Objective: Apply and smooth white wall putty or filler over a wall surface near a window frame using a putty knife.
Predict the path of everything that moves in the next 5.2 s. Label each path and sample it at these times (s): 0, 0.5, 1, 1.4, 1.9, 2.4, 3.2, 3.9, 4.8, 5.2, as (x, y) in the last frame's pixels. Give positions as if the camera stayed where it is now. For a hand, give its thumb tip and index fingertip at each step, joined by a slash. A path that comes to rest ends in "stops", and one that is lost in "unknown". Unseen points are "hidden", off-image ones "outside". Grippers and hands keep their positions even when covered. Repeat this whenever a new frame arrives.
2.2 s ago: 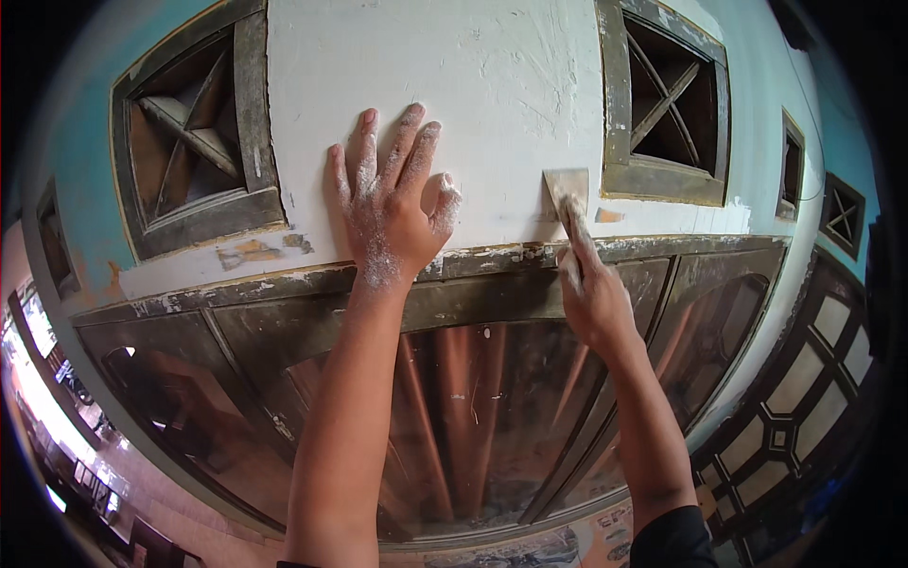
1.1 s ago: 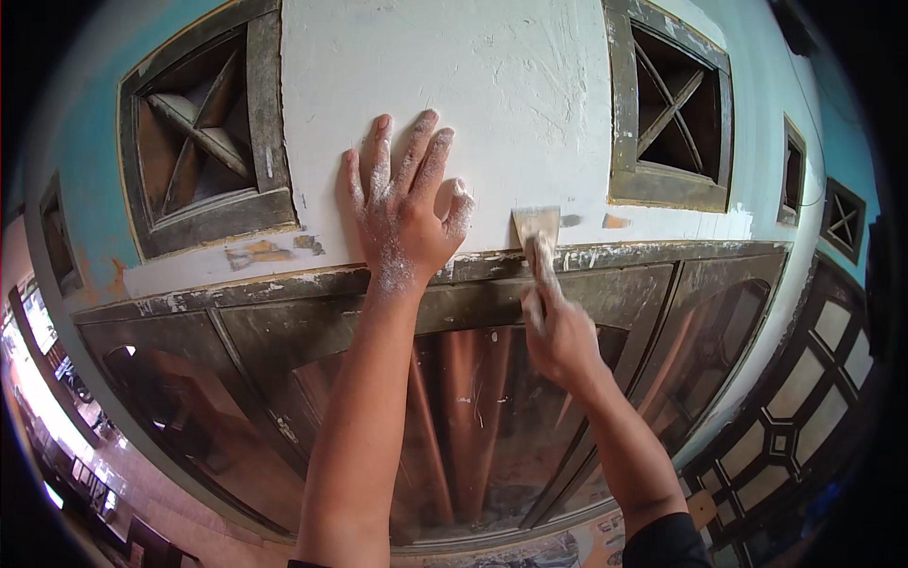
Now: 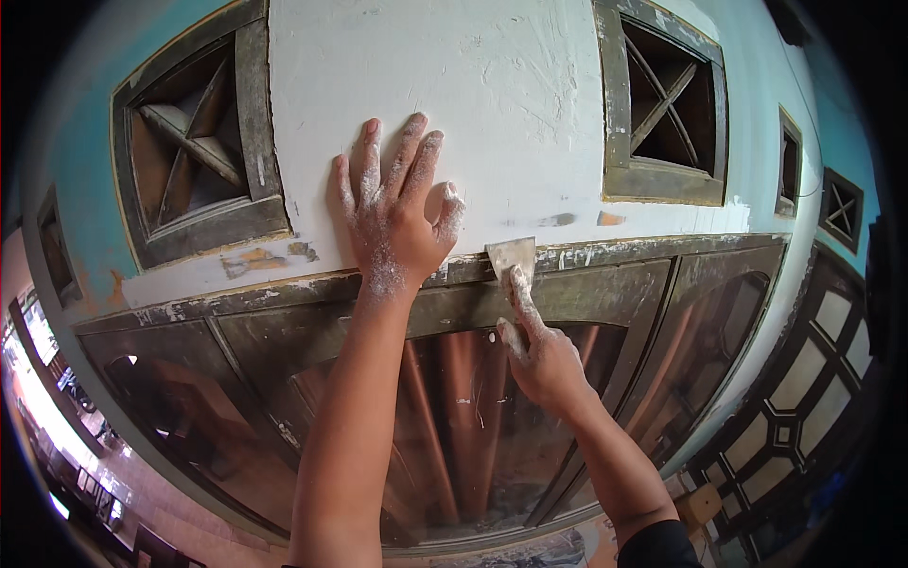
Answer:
metal putty knife: (512, 261) (524, 234) (536, 240) (543, 247) (564, 239) (581, 235) (584, 264) (435, 170) (343, 249) (314, 255)
left hand: (443, 189)/(435, 139) (441, 188)/(433, 139) (438, 190)/(432, 140) (437, 190)/(433, 138) (432, 190)/(425, 138) (475, 189)/(473, 140) (510, 189)/(504, 144) (430, 216)/(426, 215) (347, 311)/(349, 264) (326, 332)/(322, 270)
right hand: (506, 326)/(517, 270) (512, 309)/(528, 248) (527, 308)/(536, 251) (535, 310)/(549, 254) (558, 307)/(567, 257) (569, 298)/(582, 244) (567, 328)/(588, 271) (438, 285)/(447, 203) (403, 160)/(381, 109) (406, 159)/(386, 109)

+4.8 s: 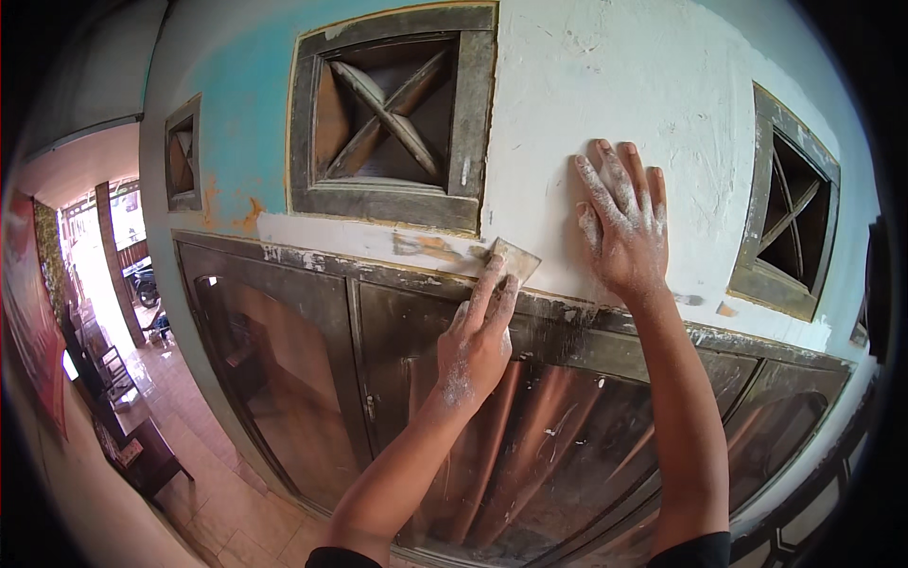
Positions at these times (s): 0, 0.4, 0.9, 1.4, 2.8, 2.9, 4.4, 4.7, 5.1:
metal putty knife: (511, 264) (480, 259) (469, 275) (467, 270) (468, 264) (468, 264) hidden (455, 254) (452, 256)
left hand: (494, 318)/(512, 279) (465, 330)/(485, 276) (457, 338)/(474, 286) (458, 337)/(473, 281) (459, 336)/(475, 277) unknown

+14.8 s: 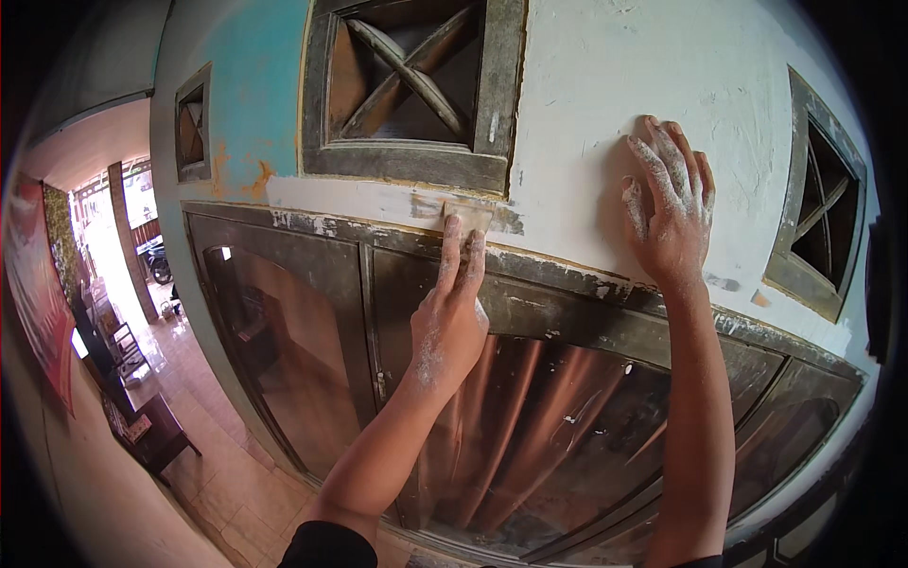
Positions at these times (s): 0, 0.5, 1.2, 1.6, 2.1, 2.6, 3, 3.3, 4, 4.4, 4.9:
metal putty knife: (467, 224) (471, 217) (475, 217) (476, 222) (477, 222) (479, 223) (482, 219) (482, 220) (487, 220) stops

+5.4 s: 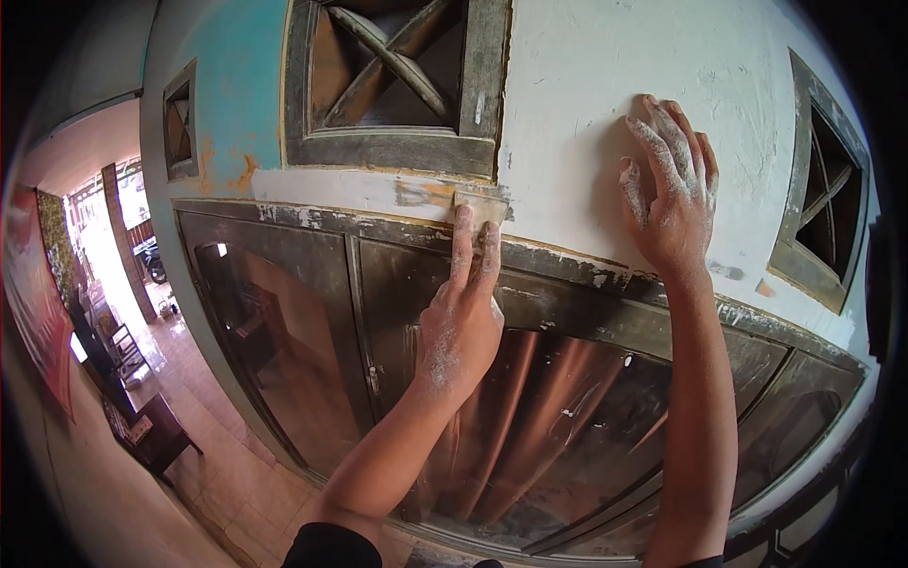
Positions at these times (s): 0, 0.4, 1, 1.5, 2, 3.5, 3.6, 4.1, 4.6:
metal putty knife: (478, 216) (471, 211) (426, 204) (423, 203) (423, 203) (421, 208) (420, 200) (412, 206) (408, 196)
left hand: (476, 294)/(490, 224) (462, 289)/(478, 221) (428, 283)/(435, 206) (422, 279)/(431, 204) (424, 278)/(430, 206) (416, 278)/(427, 208) (416, 277)/(426, 208) (407, 279)/(421, 210) (402, 277)/(415, 201)

